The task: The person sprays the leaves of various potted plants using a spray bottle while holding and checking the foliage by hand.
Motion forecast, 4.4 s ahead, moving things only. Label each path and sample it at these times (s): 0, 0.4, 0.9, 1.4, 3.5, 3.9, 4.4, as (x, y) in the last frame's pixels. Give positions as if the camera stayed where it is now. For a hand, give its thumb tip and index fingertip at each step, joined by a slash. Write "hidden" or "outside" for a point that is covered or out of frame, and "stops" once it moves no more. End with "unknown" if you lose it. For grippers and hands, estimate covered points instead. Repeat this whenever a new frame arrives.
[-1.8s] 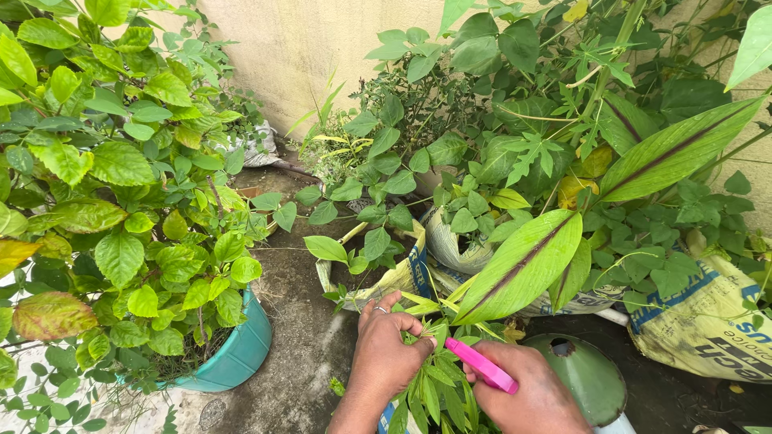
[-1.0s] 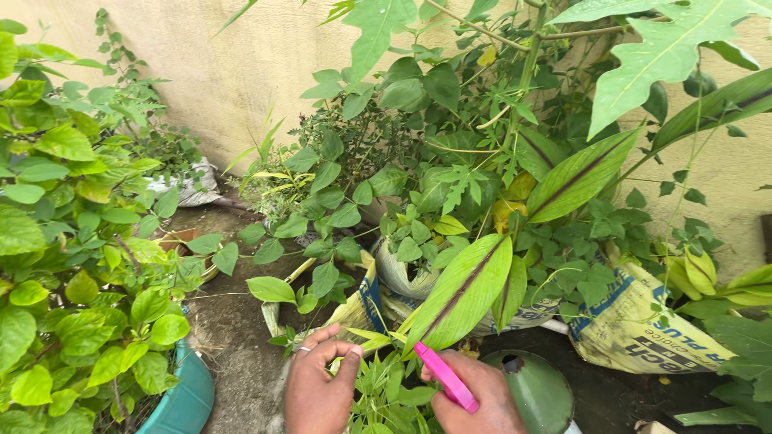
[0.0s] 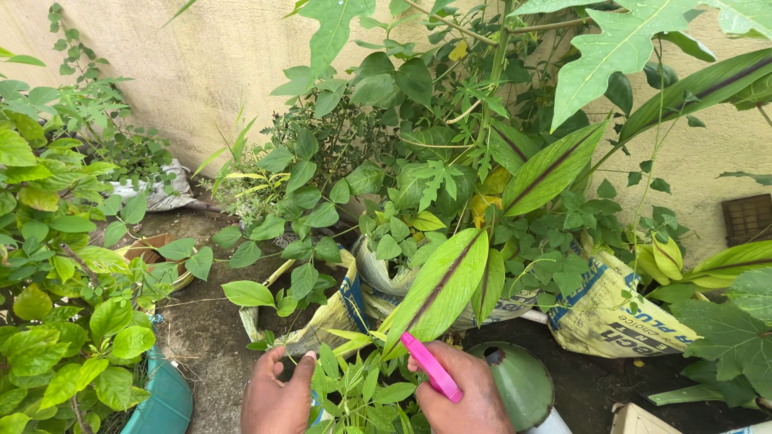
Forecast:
left hand: (312, 358)/(276, 353) (321, 354)/(290, 350) (321, 357)/(296, 348) (310, 358)/(302, 347) stops

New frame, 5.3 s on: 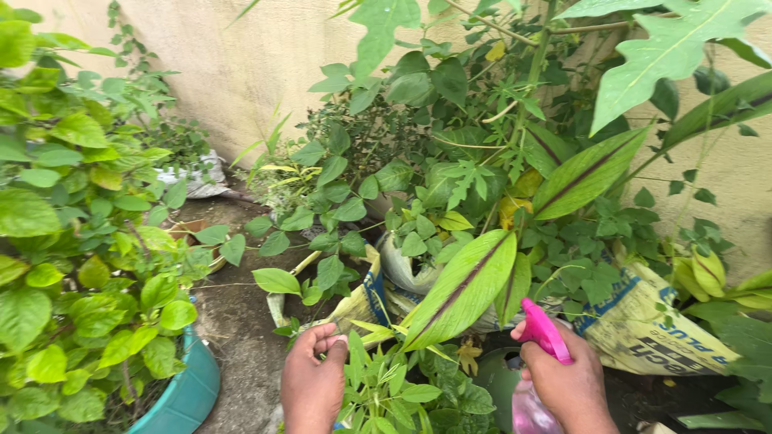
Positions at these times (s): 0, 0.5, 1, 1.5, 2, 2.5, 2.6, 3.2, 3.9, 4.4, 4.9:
pink spray bottle: (548, 336) (430, 385) (479, 352) (600, 323) (665, 334) (611, 307) (617, 305) (547, 316) (641, 311) (511, 337) (443, 409)
left hand: (342, 344)/(331, 331) (331, 341)/(321, 331) (335, 345)/(322, 331) (328, 341)/(316, 325) (324, 335)/(310, 321) (331, 332)/(319, 316) (332, 332)/(321, 317) (335, 331)/(323, 317) (334, 331)/(324, 317) (347, 355)/(331, 312) (341, 367)/(326, 321)
right hand: (524, 347)/(518, 331) (425, 397)/(413, 378) (461, 361)/(456, 347) (572, 329)/(566, 312) (636, 325)/(632, 315) (583, 310)/(573, 294) (585, 308)/(576, 292) (524, 324)/(516, 294) (598, 311)/(592, 284) (487, 345)/(481, 320) (435, 426)/(417, 405)

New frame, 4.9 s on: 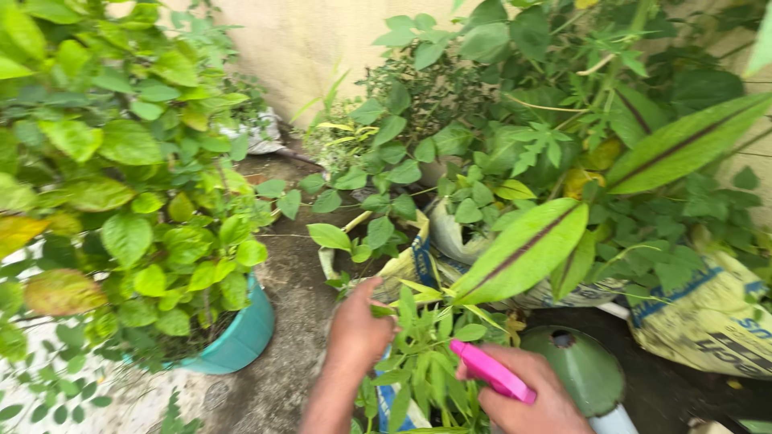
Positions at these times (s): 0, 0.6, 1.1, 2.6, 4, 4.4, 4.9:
pink spray bottle: (495, 374) (536, 332) (552, 319) (545, 320) (541, 318) stops
left hand: (389, 322)/(376, 277) (390, 298)/(377, 273) (389, 296)/(375, 271) (392, 300)/(383, 274) stops
right hand: (486, 389)/(468, 367) (511, 345)/(500, 319) (527, 327)/(520, 299) (529, 330)/(524, 302) (525, 329)/(521, 304) stops

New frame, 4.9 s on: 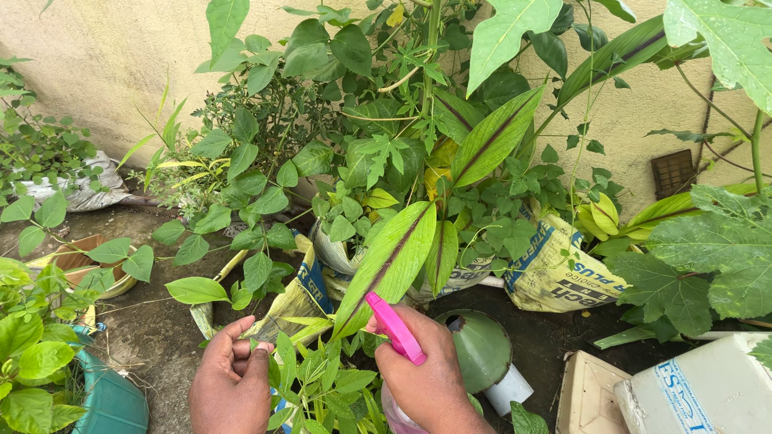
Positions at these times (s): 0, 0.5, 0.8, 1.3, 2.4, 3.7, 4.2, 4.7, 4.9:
pink spray bottle: (397, 332) (396, 330) (396, 331) (397, 329) (374, 360) hidden hidden (405, 332) (402, 325)
left hand: (266, 346)/(250, 323) (266, 347)/(251, 322) (266, 346)/(250, 324) (274, 358)/(253, 324) (267, 361)/(257, 326) (267, 345)/(252, 326) (265, 349)/(249, 328) (260, 349)/(243, 328) (226, 352)/(202, 332)
right hand: (385, 347)/(375, 322) (383, 348)/(374, 323) (383, 347)/(375, 324) (384, 346)/(376, 322) (367, 375)/(353, 353) unknown

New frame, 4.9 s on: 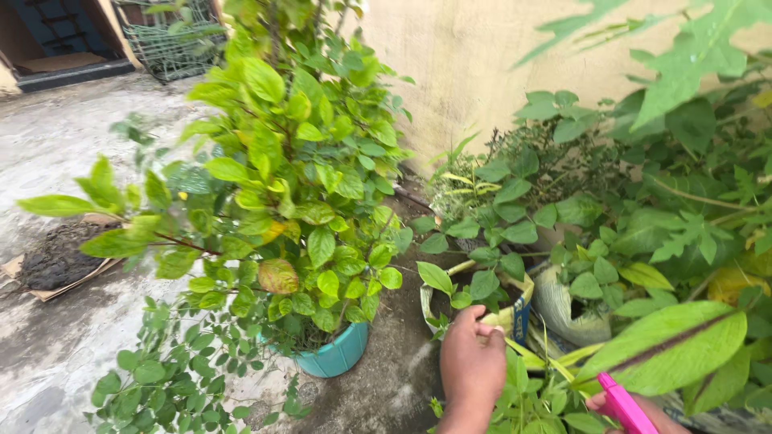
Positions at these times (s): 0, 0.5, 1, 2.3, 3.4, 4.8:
pink spray bottle: (627, 409) (506, 335) (369, 337) (318, 384) (282, 402) (259, 416)
left hand: (502, 332)/(484, 307) (256, 302)/(223, 277) (214, 273)/(211, 261) (129, 405)/(179, 392) (157, 366)/(191, 359) (181, 377)/(204, 373)
right hand: (609, 420)/(600, 389) (484, 362)/(471, 330) (351, 358)/(342, 337) (302, 409)/(293, 375) outside/(263, 414) outside/(243, 432)

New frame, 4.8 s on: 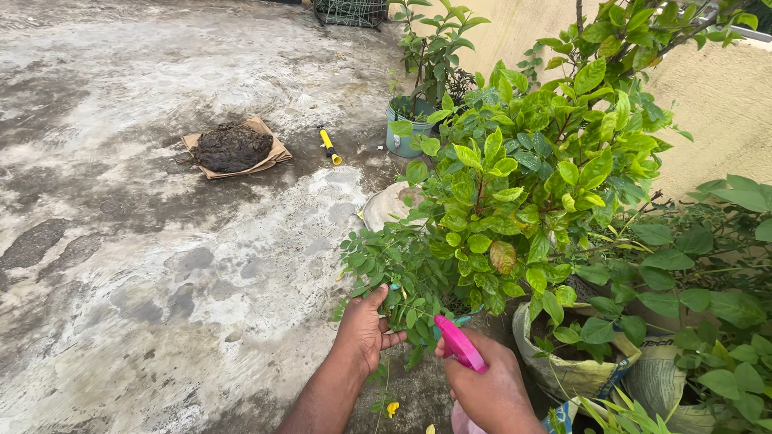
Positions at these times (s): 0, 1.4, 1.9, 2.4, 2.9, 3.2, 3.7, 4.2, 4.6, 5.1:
pink spray bottle: (461, 345) (489, 384) (455, 331) (446, 326) (451, 328) (481, 307) (544, 279) (601, 289) (678, 275) (543, 346)
left hand: (384, 285)/(391, 290) (373, 309)/(363, 316) (324, 255)/(333, 275) (354, 257)/(378, 270) (364, 260)/(387, 271) (369, 267)/(376, 269) (418, 252)/(393, 220) (463, 227)/(453, 217) (469, 211)/(460, 211) (440, 234)/(435, 227)
right hand: (447, 358)/(442, 350) (483, 396)/(469, 376) (452, 349)/(441, 326) (444, 344)/(433, 318) (448, 339)/(443, 324) (470, 319)/(469, 310) (527, 292)/(518, 283) (583, 296)/(582, 291) (653, 284)/(642, 277) (536, 355)/(531, 345)

